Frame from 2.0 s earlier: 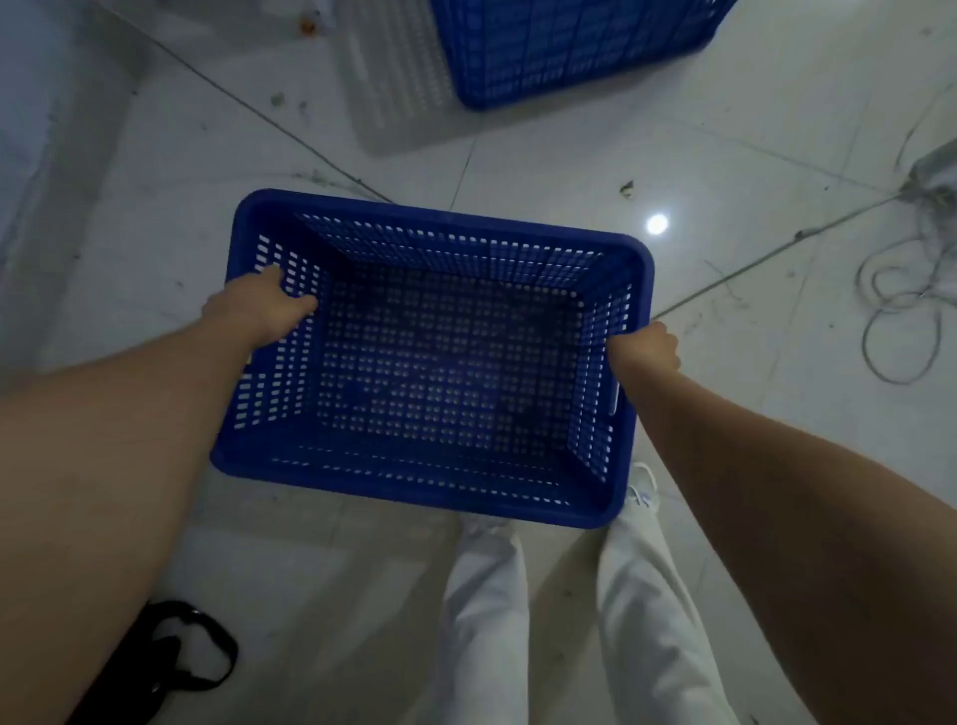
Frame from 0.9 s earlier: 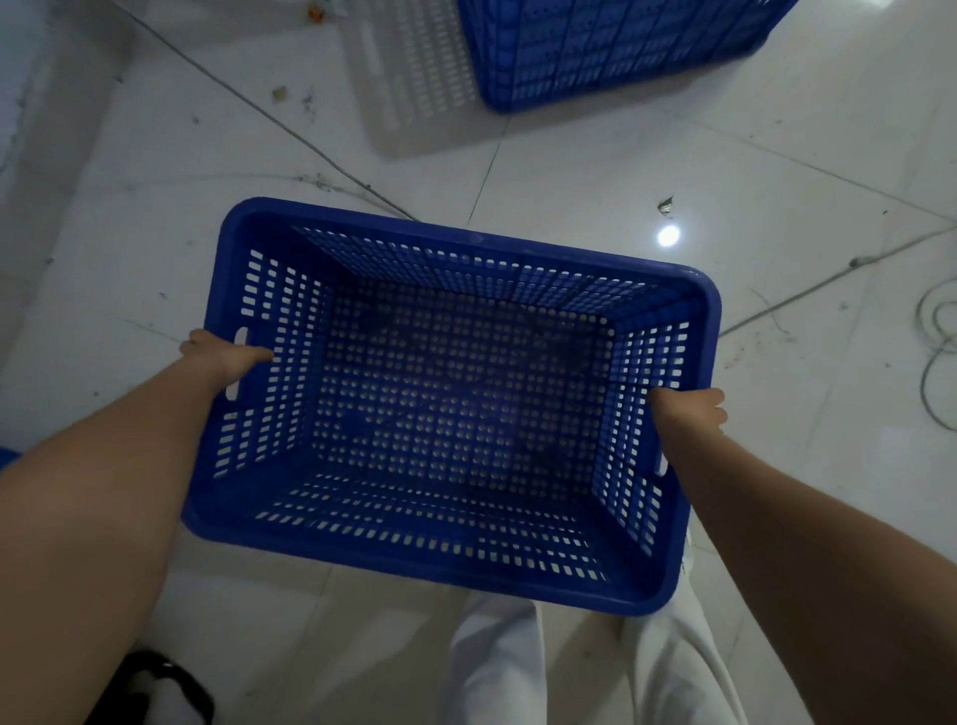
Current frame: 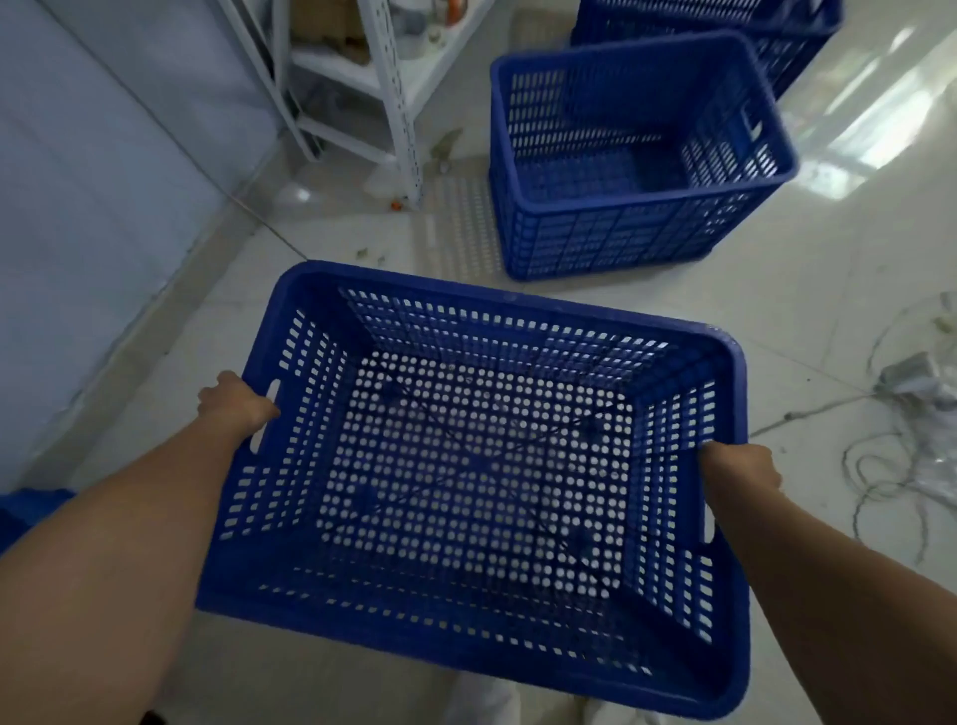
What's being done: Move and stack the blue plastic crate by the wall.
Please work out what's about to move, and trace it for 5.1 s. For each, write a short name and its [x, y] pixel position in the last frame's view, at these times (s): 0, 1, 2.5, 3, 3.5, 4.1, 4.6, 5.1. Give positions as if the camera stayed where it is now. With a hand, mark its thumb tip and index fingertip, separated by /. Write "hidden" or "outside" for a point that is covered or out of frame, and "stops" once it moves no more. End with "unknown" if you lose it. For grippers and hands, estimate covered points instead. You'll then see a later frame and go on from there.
dark blue plastic crate: [478, 471] hidden hidden [174, 352] [170, 358] [157, 360] [156, 356] [165, 354]

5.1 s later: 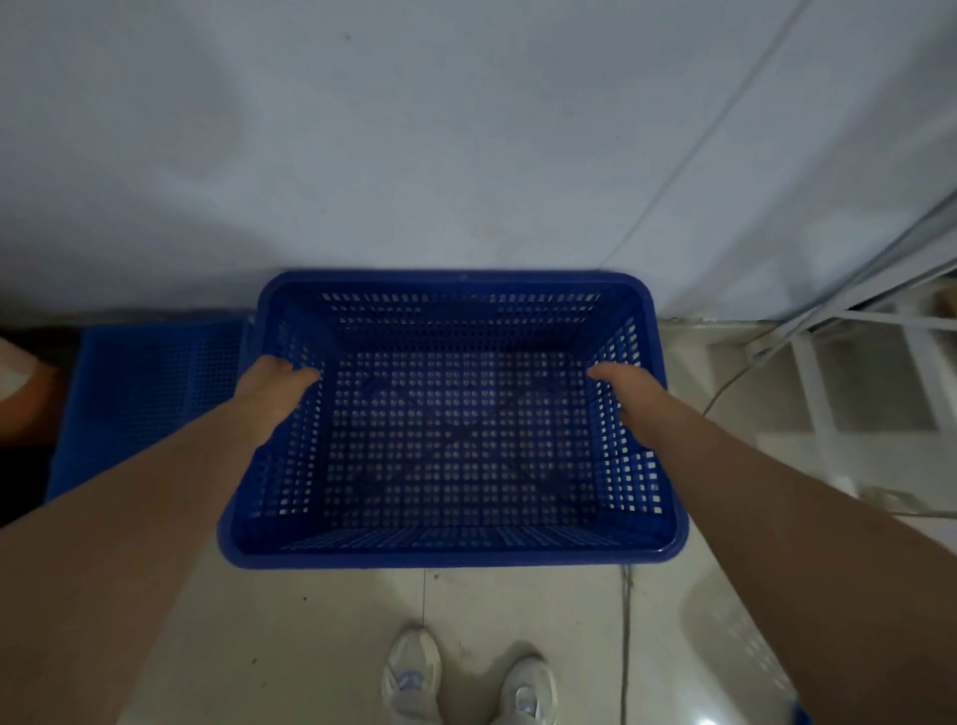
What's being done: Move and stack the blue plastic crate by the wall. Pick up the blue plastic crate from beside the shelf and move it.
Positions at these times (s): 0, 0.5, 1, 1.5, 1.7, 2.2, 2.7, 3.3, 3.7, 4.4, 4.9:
lighter blue plastic crate: [853, 718] [853, 718] [853, 718] [853, 718] [853, 718] [853, 718] [853, 718] [853, 718] [853, 718] outside outside
left hand: [315, 371]/[306, 386] [184, 150]/[174, 95] unknown
right hand: [587, 368]/[603, 371] [939, 157]/[809, 193] unknown

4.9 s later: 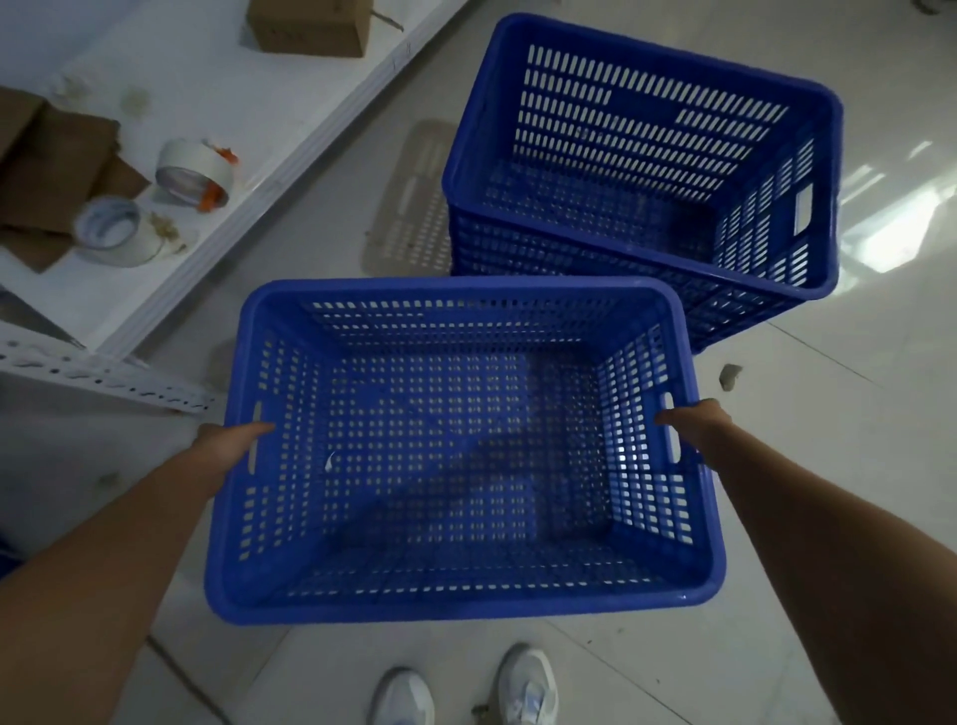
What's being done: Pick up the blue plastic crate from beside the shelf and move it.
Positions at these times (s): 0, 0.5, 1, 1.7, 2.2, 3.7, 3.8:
lighter blue plastic crate: [464, 448] [464, 488] [426, 486] hidden hidden hidden hidden
left hand: [274, 422]/[241, 436] [224, 457]/[221, 475] outside unknown
right hand: [651, 418]/[691, 419] [694, 446]/[719, 460] [836, 443]/[860, 453] unknown

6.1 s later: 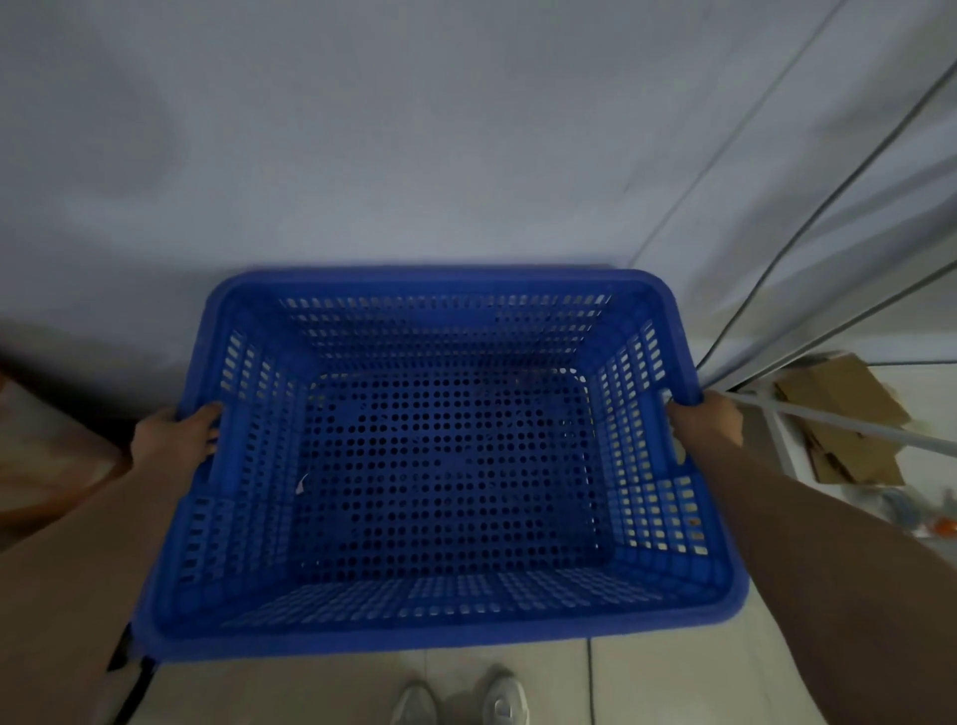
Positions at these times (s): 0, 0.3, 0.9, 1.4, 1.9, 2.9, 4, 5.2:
left hand: [220, 399]/[208, 413] [227, 403]/[218, 415] [219, 413]/[216, 410] [228, 416]/[221, 408] [226, 415]/[218, 409] [229, 402]/[219, 410] [237, 394]/[231, 433] [185, 399]/[157, 440]
right hand: [671, 407]/[680, 410] [657, 409]/[667, 403] [651, 414]/[657, 397] [665, 416]/[676, 394] [663, 409]/[674, 386] [645, 390]/[667, 398] [646, 394]/[652, 426] [710, 376]/[705, 368]

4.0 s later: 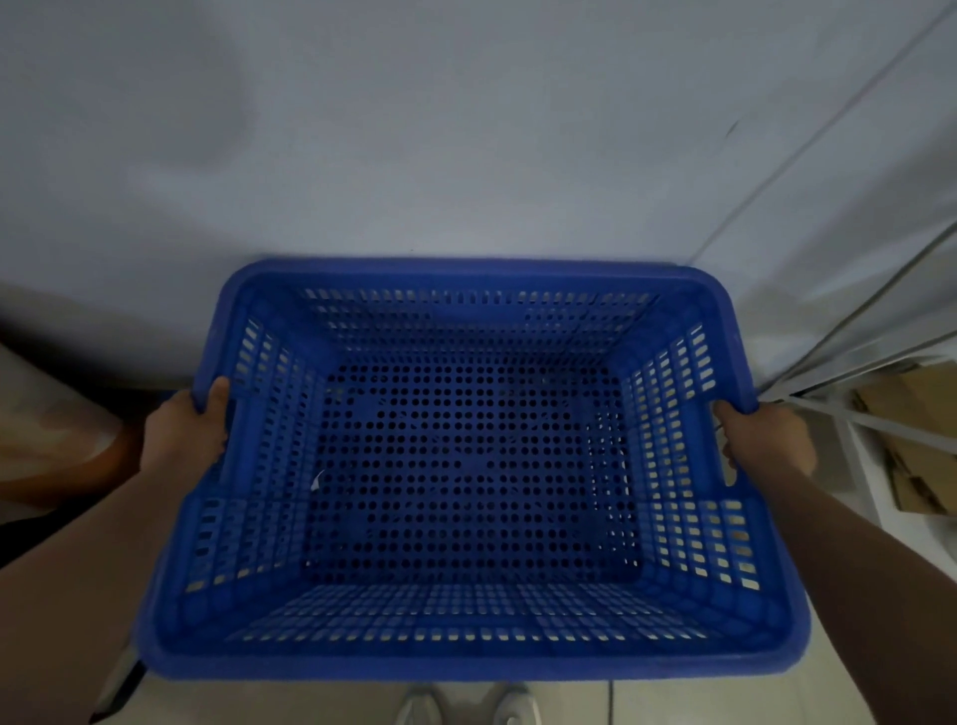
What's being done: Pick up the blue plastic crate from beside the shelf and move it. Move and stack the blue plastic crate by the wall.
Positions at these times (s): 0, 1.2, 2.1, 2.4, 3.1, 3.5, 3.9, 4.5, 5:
left hand: [225, 377]/[218, 422] [77, 408]/[1, 485] unknown
right hand: [720, 402]/[725, 441] [892, 405]/[866, 388] unknown

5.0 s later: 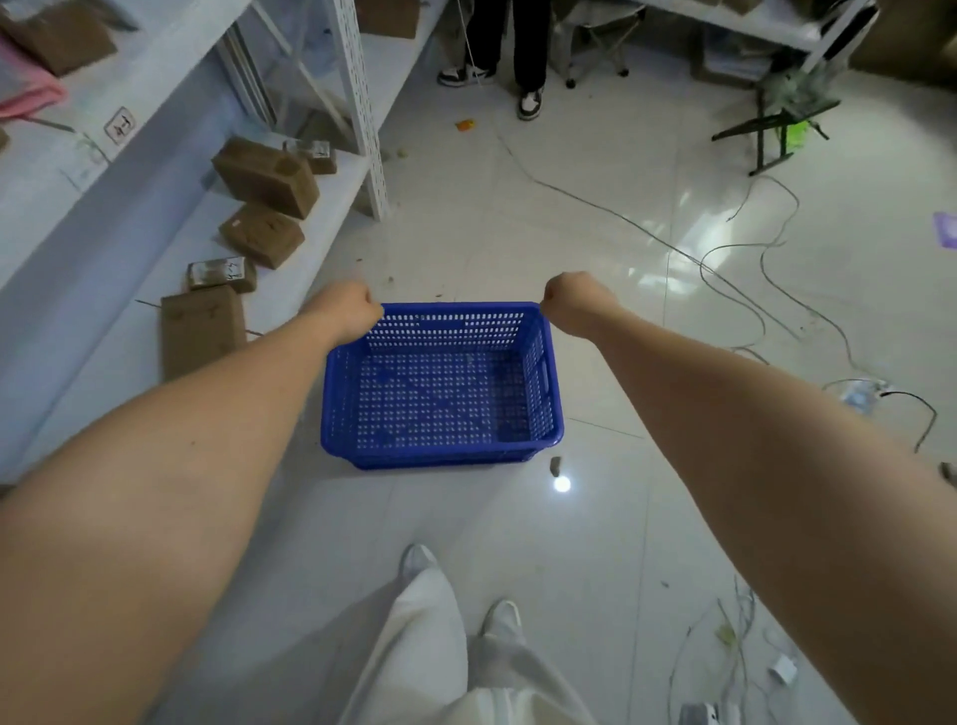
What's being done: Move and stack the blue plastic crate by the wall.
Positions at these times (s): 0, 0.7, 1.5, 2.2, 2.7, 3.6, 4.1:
blue plastic crate: [443, 384] [443, 384] [443, 384] [444, 376] [446, 388] [438, 363] [425, 312]
left hand: [377, 305]/[369, 318] [352, 393]/[347, 405] [364, 402]/[338, 389] [347, 393]/[318, 380] [343, 397]/[328, 400] [295, 357]/[293, 367] [193, 303]/[192, 323]
right hand: [556, 302]/[555, 310] [509, 379]/[508, 389] [536, 395]/[549, 385] [546, 387]/[556, 381] [545, 389]/[555, 389] [575, 342]/[582, 351] [625, 263]/[627, 276]

